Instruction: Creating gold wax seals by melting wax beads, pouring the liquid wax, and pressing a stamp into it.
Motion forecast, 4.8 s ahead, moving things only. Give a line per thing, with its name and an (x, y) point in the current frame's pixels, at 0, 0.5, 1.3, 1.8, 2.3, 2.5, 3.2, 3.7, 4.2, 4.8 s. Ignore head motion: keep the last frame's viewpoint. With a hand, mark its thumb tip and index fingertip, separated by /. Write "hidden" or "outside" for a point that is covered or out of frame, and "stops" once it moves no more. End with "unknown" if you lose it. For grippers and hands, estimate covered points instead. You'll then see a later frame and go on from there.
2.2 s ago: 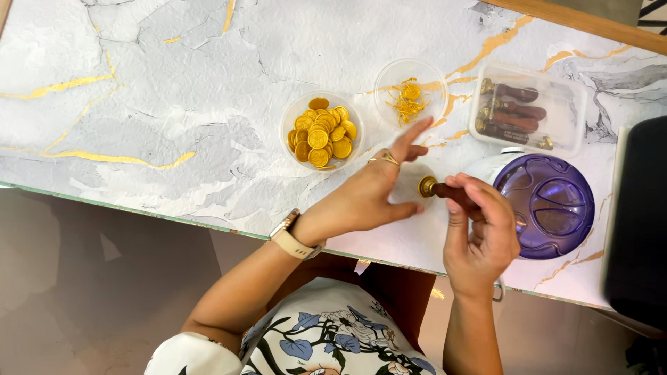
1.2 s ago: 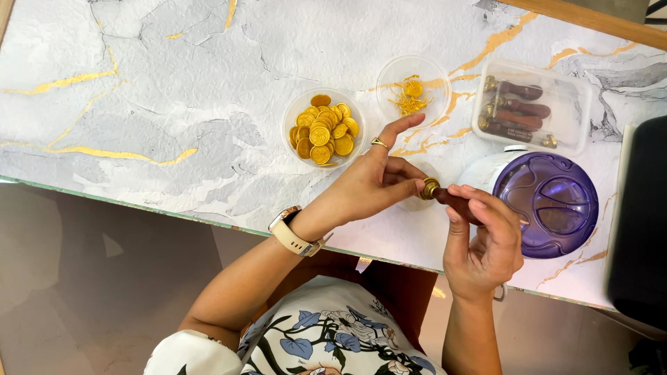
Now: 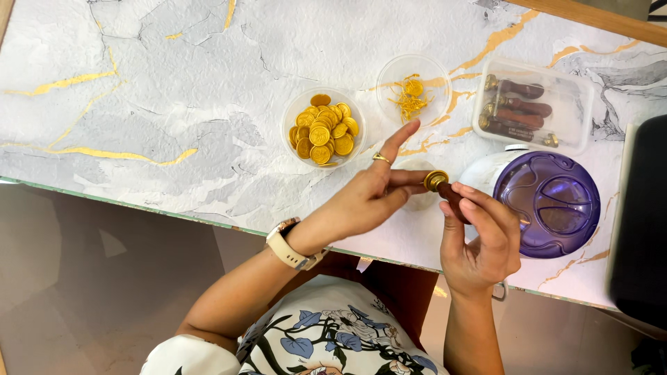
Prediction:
brass wax stamp with wooden handle: (449, 194) (448, 189) (438, 191) (440, 191) (434, 199) (435, 201) (436, 203) (444, 197) (433, 197) (433, 197)
gold wax seal: (435, 179) (434, 174) (416, 179) (417, 175) (417, 186) (418, 186) (419, 186) (421, 178) (415, 183) (416, 181)
left hand: (410, 194)/(423, 123) (413, 223)/(422, 130) (403, 183)/(398, 121) (406, 178)/(396, 125) (413, 189)/(394, 124) (411, 189)/(394, 123) (411, 183)/(401, 119) (415, 188)/(403, 126) (412, 180)/(402, 133) (409, 181)/(396, 126)
right hand: (444, 200)/(466, 201) (440, 189)/(465, 193) (444, 198)/(461, 195) (440, 194)/(455, 190) (439, 207)/(448, 219) (441, 211)/(452, 227) (438, 221)/(449, 242) (443, 201)/(459, 206) (436, 205)/(445, 217) (434, 206)/(446, 221)

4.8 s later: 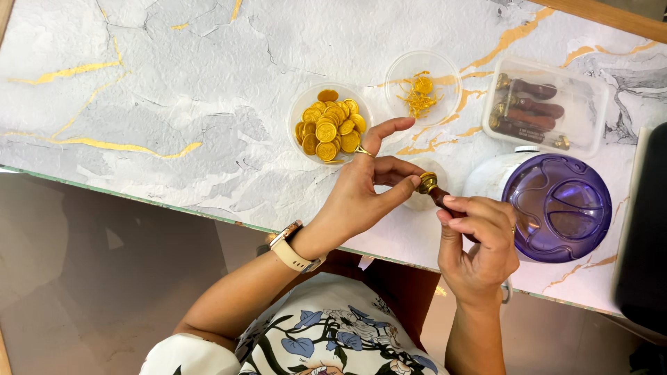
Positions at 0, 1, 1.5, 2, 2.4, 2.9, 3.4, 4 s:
brass wax stamp with wooden handle: (442, 198) (442, 201) (443, 202) (454, 209) (507, 227) (477, 217) (482, 208) (480, 116)
gold wax seal: (425, 181) (423, 186) (425, 184) (423, 178) (389, 147) hidden hidden hidden
left hand: (418, 180)/(406, 124) (424, 179)/(417, 124) (420, 182)/(416, 125) (417, 173)/(420, 151) (387, 142)/(391, 146) (327, 115)/(338, 111) (337, 101)/(368, 78) (423, 221)/(437, 159)
right hand: (443, 207)/(455, 223) (440, 206)/(444, 215) (439, 211)/(439, 223) (462, 220)/(470, 238) (522, 246)/(540, 264) (492, 232)/(510, 247) (496, 220)/(518, 231) (488, 117)/(486, 109)

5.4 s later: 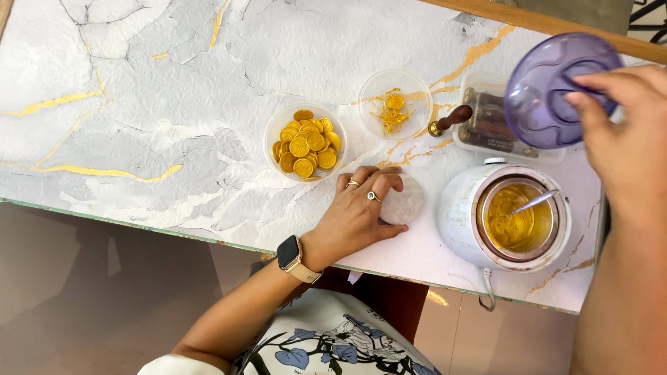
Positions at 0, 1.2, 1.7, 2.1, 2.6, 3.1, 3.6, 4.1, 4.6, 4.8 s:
round white marble disc: (398, 199) (454, 259) (447, 255) stops
purple translucent lid: (564, 91) (519, 114) stops
small metal spoon: (529, 204) (514, 229) (504, 246) (505, 234) (517, 224) (522, 211) (511, 220) (504, 218) (501, 225) (520, 222)
left hand: (404, 231)/(396, 193) (450, 291)/(444, 256) (430, 286)/(435, 250) (431, 286)/(432, 249) (429, 284)/(432, 248) stops
right hand: (570, 94)/(577, 80) (546, 218)/(549, 212) (520, 255)/(520, 254) (530, 246)/(519, 246) (545, 224)/(531, 228) (553, 215)/(535, 212) (531, 226)/(526, 226) (524, 221)/(517, 224) (526, 230)/(515, 233) (561, 221)/(545, 228)

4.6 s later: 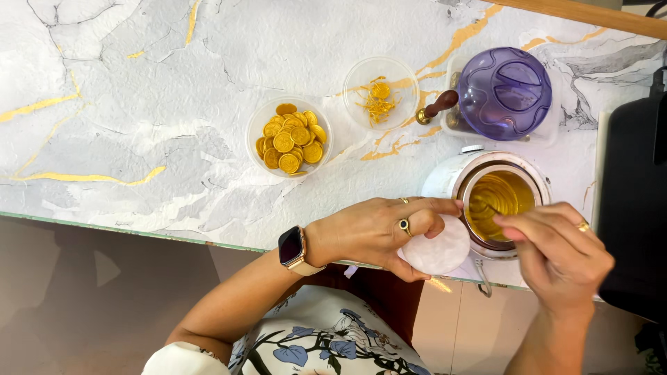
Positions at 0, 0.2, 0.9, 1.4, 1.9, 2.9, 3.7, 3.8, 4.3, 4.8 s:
round white marble disc: (436, 244) (437, 242) (444, 240) (456, 175) (466, 182) (471, 177) (486, 197) stops
small metal spoon: (491, 209) (510, 205) (556, 202) (554, 203) (553, 208) (555, 215) (556, 215) (555, 213) (547, 224) (552, 209)
left hand: (422, 275)/(425, 235) (422, 273)/(425, 235) (435, 281)/(425, 231) (462, 211)/(443, 176) (467, 219)/(464, 177) (467, 215)/(472, 174) (490, 243)/(473, 190) (491, 241)/(471, 189) (486, 241)/(466, 187) (485, 243)/(464, 190)
right hand: (515, 213)/(504, 217) (551, 202)/(535, 210) (653, 208)/(616, 205) (652, 215)/(613, 214) (643, 217)/(606, 215) (647, 224)/(614, 226) (620, 253)/(594, 234) (615, 250)/(591, 233) (609, 263)/(585, 248) (627, 238)/(597, 223)

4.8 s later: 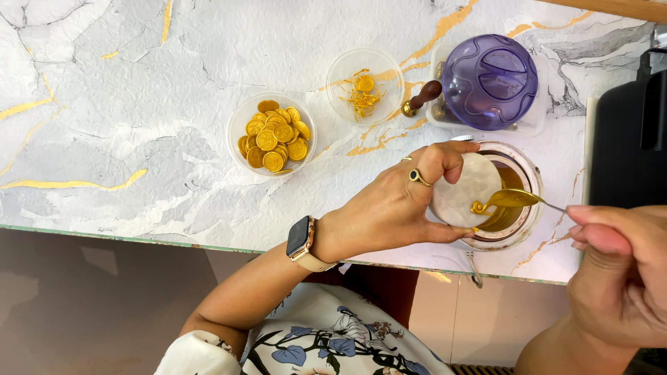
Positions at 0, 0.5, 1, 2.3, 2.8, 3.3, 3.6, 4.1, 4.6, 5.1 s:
round white marble disc: (466, 190) (462, 188) (461, 185) (464, 192) (467, 191) (468, 196) (465, 195) (464, 194) (461, 194) (419, 179)
small metal spoon: (538, 200) (517, 193) (519, 210) (511, 203) (527, 217) (524, 206) (509, 217) (527, 211) (528, 216) (491, 189)
left hand: (471, 237)/(448, 184) (468, 234)/(445, 182) (466, 232)/(441, 178) (472, 237)/(446, 188) (473, 237)/(446, 189) (473, 242)/(446, 193) (471, 237)/(442, 190) (469, 240)/(439, 190) (466, 238)/(435, 189) (430, 220)/(382, 178)
right hand: (611, 227)/(583, 213) (573, 214)/(556, 202) (590, 234)/(565, 222) (558, 224)/(548, 213) (588, 250)/(571, 235) (567, 234)/(557, 223) (558, 263)/(553, 243) (579, 255)/(572, 241) (605, 271)/(581, 250) (510, 156)/(530, 140)

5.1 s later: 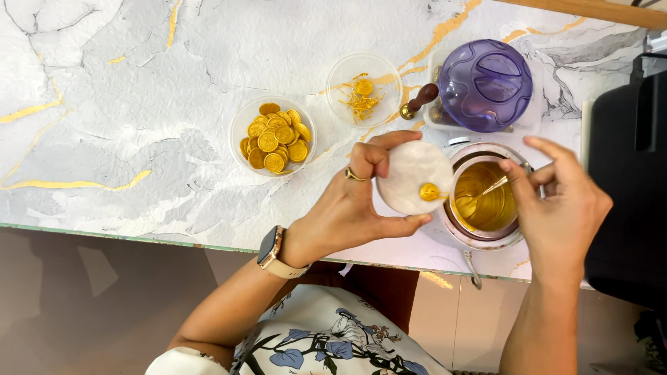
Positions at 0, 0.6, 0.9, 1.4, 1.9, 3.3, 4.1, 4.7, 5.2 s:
brass wax stamp with wooden handle: (420, 101) (420, 101) (420, 101) (420, 101) (420, 101) (420, 101) (418, 103) (390, 179) (386, 179)
round white marble disc: (415, 178) (371, 179) (369, 176) (368, 174) (368, 174) (368, 174) (370, 178) (372, 172) (372, 172)
purple translucent lid: (485, 85) (490, 75) (502, 168) (484, 196) (484, 192) stops
small metal spoon: (489, 191) (496, 175) hidden hidden hidden hidden hidden hidden hidden
left hand: (426, 219)/(379, 177) (380, 210)/(361, 183) (378, 207)/(363, 180) (465, 256)/(485, 159) (457, 240)/(488, 164) (449, 237)/(488, 163) (378, 211)/(380, 143) (373, 208)/(368, 141) (373, 208)/(367, 141)
right hand: (506, 157)/(526, 142) (509, 69)/(506, 59) (536, 161)/(524, 144) (511, 193)/(497, 184) (446, 223)/(494, 166) (449, 221)/(494, 165) (423, 111)/(421, 90) (396, 188)/(386, 174) (391, 187)/(380, 172)

